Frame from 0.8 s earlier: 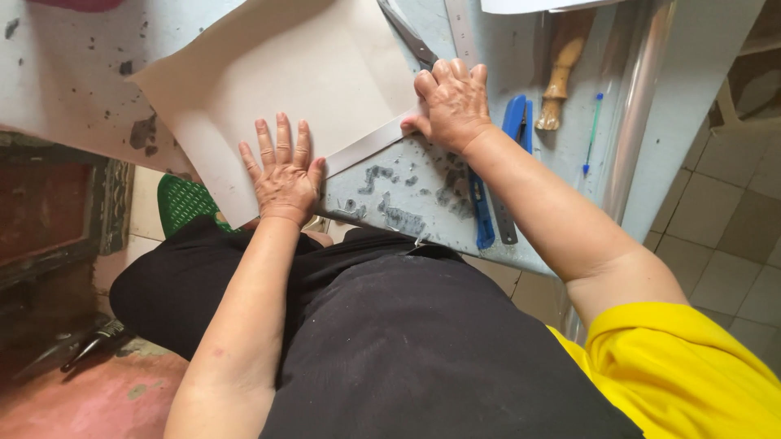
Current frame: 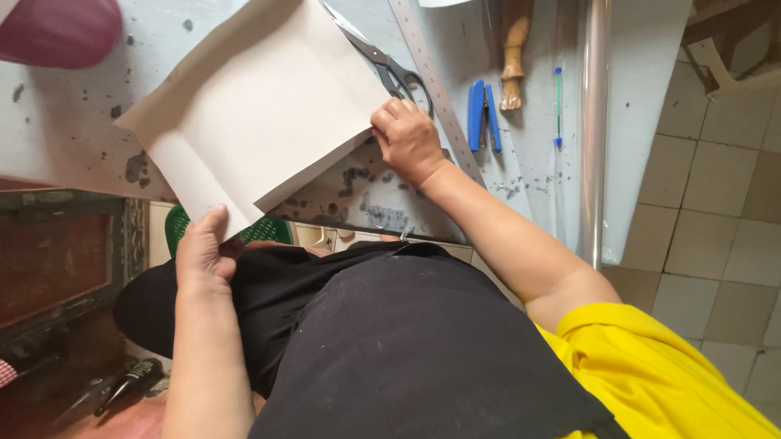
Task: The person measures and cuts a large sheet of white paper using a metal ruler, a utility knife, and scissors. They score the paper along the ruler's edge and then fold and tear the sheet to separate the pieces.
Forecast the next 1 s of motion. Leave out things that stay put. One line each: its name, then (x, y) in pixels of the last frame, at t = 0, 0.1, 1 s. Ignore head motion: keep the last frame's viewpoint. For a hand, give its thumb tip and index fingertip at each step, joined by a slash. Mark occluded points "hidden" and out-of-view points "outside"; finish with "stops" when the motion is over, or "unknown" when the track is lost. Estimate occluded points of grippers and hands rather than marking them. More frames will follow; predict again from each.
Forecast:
folded white paper sheet: (254, 110) (237, 107) (233, 124)
left hand: (220, 203)/(208, 207) (196, 206)/(204, 202) (229, 219)/(201, 210)
right hand: (374, 132)/(375, 122) (370, 130)/(376, 133) (362, 170)/(375, 172)

